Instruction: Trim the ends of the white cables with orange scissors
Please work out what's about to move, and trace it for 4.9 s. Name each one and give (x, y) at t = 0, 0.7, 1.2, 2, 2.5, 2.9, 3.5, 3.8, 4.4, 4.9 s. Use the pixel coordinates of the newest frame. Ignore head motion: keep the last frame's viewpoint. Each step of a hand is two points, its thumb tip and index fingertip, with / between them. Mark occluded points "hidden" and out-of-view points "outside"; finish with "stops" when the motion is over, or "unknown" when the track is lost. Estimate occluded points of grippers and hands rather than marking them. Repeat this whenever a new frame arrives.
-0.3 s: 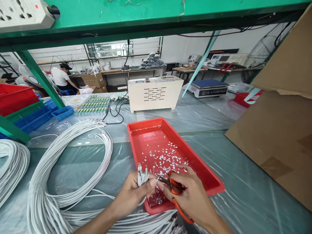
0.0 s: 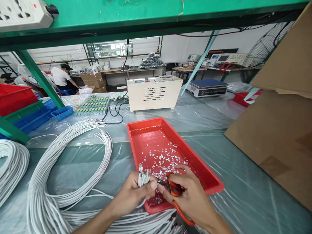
orange-handled scissors: (173, 189) (174, 191) (174, 190) (183, 192) (184, 191) (182, 187) (188, 195) (181, 200) (185, 205) (181, 183)
bundle of white cables: (143, 178) (140, 179) (143, 183) (141, 179) (145, 182) (145, 182) (146, 187) (150, 193) (149, 194) (147, 188)
left hand: (158, 182)/(159, 196) (160, 187)/(160, 192) (159, 184)/(163, 195) (161, 188)/(159, 192) (165, 188)/(168, 194) (166, 188)/(166, 191) (164, 192)/(167, 197) (164, 197)/(169, 203) (169, 212)/(171, 212) (166, 193)/(165, 199)
right hand: (161, 187)/(183, 195) (162, 189)/(182, 197) (164, 187)/(183, 197) (163, 186)/(161, 183) (162, 190)/(162, 190) (161, 189)/(166, 188) (173, 192)/(166, 185) (182, 201)/(174, 204) (181, 213)/(182, 215) (168, 190)/(171, 197)

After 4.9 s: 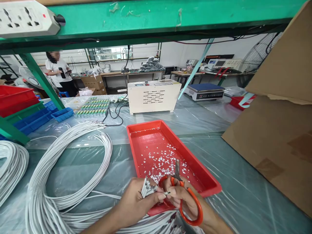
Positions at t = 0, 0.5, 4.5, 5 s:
orange-handled scissors: (179, 184) (178, 185) (173, 188) (174, 192)
bundle of white cables: (147, 189) (145, 184) (140, 177) (143, 177)
left hand: (165, 194)/(165, 200) (162, 186)/(165, 201) (154, 180)/(160, 186) (158, 183)/(156, 183)
right hand: (167, 190)/(170, 198) (163, 187)/(167, 190) (160, 185)/(171, 192) (161, 190)/(179, 197)

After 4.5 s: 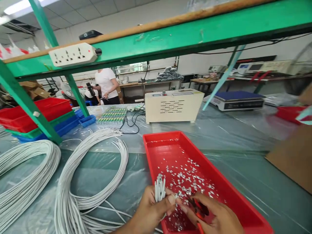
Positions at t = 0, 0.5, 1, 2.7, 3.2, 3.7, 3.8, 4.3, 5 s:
orange-handled scissors: (197, 211) (199, 216) (203, 227) hidden hidden (190, 228) (197, 226) (197, 230) (198, 227)
bundle of white cables: (159, 190) (162, 191) (164, 201) (151, 183) (151, 183) (152, 180) (152, 181) (159, 193) (160, 193)
left hand: (175, 196)/(182, 205) (180, 201)/(177, 200) (185, 208)/(182, 208) (168, 184)/(172, 195) (169, 184)/(168, 197) (166, 181)/(172, 194) (167, 182)/(172, 195) (177, 198)/(173, 211) (179, 198)/(181, 216)
right hand: (181, 205)/(195, 217) (183, 211)/(206, 225) (184, 208)/(185, 211) unknown

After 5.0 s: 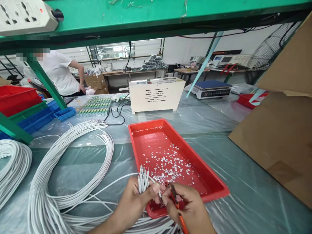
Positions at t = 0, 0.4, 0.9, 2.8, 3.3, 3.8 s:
orange-handled scissors: (177, 205) (175, 195) (175, 204) hidden hidden hidden
bundle of white cables: (143, 181) (141, 176) (142, 175) (133, 170) stops
left hand: (161, 183)/(162, 199) (157, 180)/(165, 186) (156, 177)/(153, 191) (150, 172)/(146, 182) (153, 175)/(148, 182) (152, 173)/(151, 183)
right hand: (164, 201)/(165, 207) (160, 195)/(163, 200) (169, 195)/(160, 191) unknown

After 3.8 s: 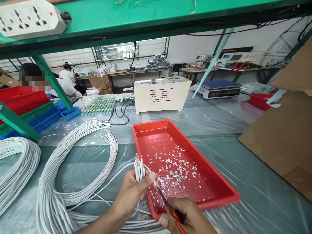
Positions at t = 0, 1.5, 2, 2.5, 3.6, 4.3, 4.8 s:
orange-handled scissors: hidden hidden hidden (170, 210) (172, 209) (188, 190) (187, 203)
bundle of white cables: (139, 170) (137, 173) (138, 173) (140, 172) (148, 185) (145, 178) (147, 177)
left hand: (157, 175)/(156, 184) (157, 176)/(150, 185) (157, 177)/(149, 185) (155, 172)/(150, 184) (169, 188)/(167, 199) (164, 181)/(165, 191) (163, 181)/(167, 197)

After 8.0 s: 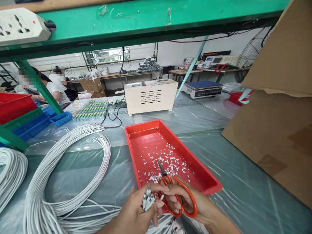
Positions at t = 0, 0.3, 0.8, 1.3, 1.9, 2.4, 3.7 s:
orange-handled scissors: (169, 183) (168, 182) (178, 188) (175, 190) (175, 191) (175, 191) (175, 199)
bundle of white cables: (148, 200) (145, 193) (141, 187) (140, 183) (141, 183) (141, 182) (144, 185)
left hand: (162, 201)/(164, 192) (160, 194)/(163, 186) (160, 192)/(160, 186) (157, 191)/(157, 188) (158, 193)/(160, 191) (158, 191)/(162, 188) (165, 197)/(159, 200)
right hand: (164, 189)/(172, 196) (160, 185)/(170, 199) (165, 185)/(176, 189) (173, 187)/(181, 195) (173, 187)/(182, 196) (171, 186)/(181, 196) (159, 194)/(161, 197)

